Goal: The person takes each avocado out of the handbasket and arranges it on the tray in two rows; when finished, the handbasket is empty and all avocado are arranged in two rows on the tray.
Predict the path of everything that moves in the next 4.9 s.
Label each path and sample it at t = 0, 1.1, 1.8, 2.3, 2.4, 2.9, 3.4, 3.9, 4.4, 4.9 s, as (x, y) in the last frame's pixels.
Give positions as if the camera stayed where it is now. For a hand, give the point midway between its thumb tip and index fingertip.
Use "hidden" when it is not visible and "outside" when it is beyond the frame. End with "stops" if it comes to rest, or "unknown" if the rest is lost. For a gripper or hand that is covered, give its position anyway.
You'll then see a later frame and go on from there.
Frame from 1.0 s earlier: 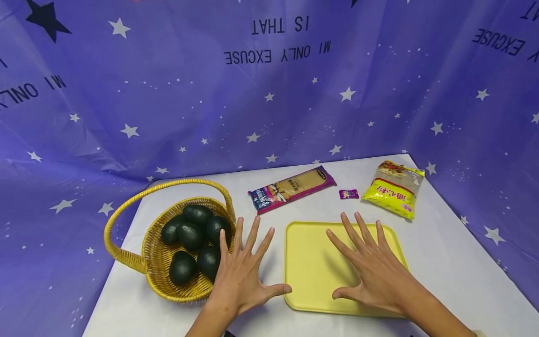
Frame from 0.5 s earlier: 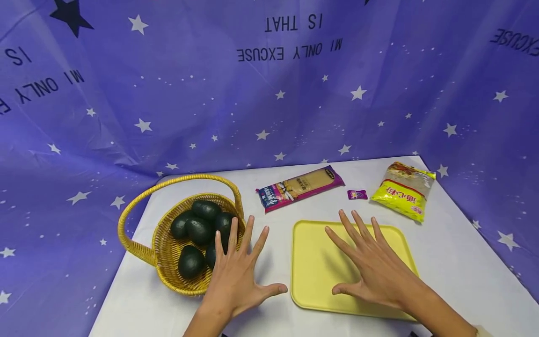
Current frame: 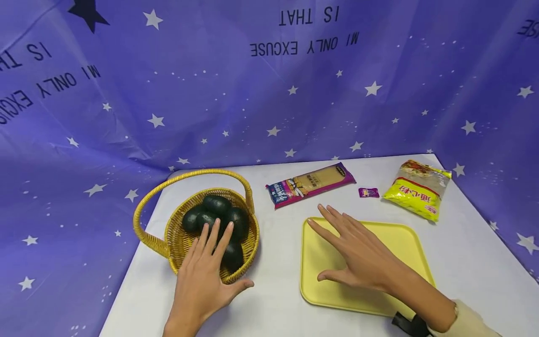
left hand: (243, 252) (190, 270) (189, 273) stops
right hand: (312, 251) (239, 235) (221, 229) (218, 226) (219, 225) (224, 225) (228, 231) (226, 230) (223, 235) (224, 237)

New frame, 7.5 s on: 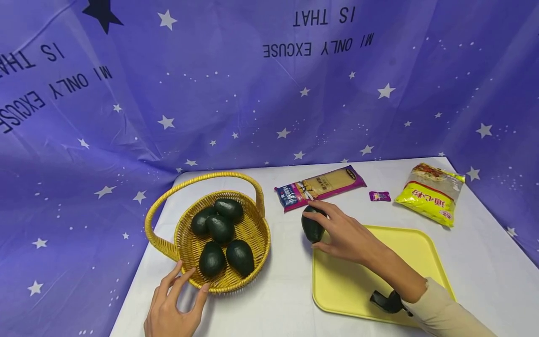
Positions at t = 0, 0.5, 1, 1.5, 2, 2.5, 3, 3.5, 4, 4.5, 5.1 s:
dark green avocado: (314, 224) (320, 230) (324, 244) (325, 262) (325, 274) (323, 275) (323, 275) (321, 281) stops
right hand: (307, 232) (313, 239) (318, 252) (320, 269) (318, 283) (317, 285) (316, 284) (305, 268) (285, 263) (267, 260) (251, 261)

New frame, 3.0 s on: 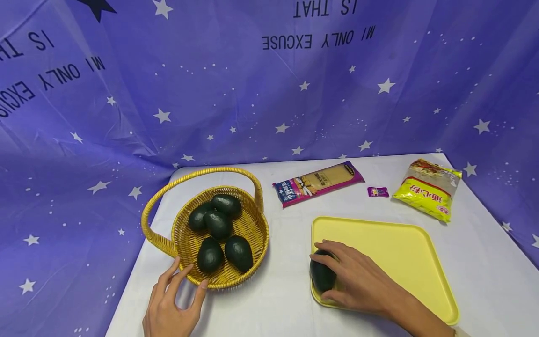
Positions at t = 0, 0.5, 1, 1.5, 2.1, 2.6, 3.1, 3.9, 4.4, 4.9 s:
right hand: (315, 280) (304, 264) (285, 259) (266, 257) (251, 258) (240, 252) (233, 249) (229, 258) (228, 263) (228, 263)

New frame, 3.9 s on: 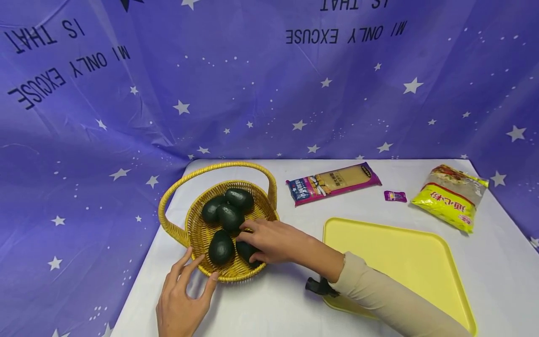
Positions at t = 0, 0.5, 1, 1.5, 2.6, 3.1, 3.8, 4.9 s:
dark green avocado: (248, 249) (248, 249) (248, 249) (247, 249) (251, 241) (259, 235) (277, 228) (301, 222)
right hand: (241, 253) (239, 257) (239, 257) (239, 257) (242, 249) (251, 245) (270, 239) (294, 231)

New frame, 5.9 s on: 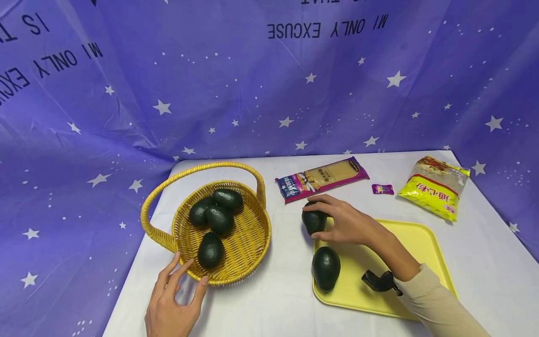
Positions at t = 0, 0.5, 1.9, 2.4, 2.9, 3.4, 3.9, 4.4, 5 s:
dark green avocado: (314, 218) (319, 221) (326, 225) stops
right hand: (307, 225) (311, 226) (318, 230) (318, 231) (313, 227) (300, 225) (289, 226) (275, 227) (256, 229)

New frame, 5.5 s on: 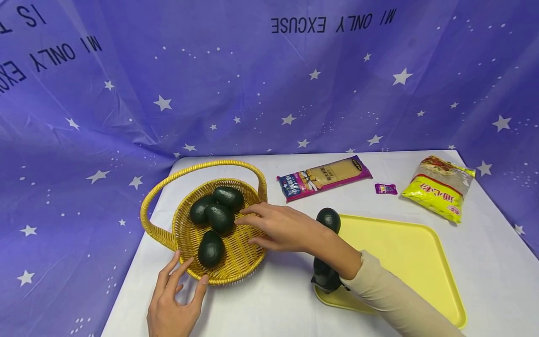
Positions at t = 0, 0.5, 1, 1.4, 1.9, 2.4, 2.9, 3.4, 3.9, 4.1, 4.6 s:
right hand: (240, 235) (232, 239) (220, 247) (215, 252) (209, 253) (204, 255) (202, 258) (203, 264) (204, 266) (205, 265) (210, 262)

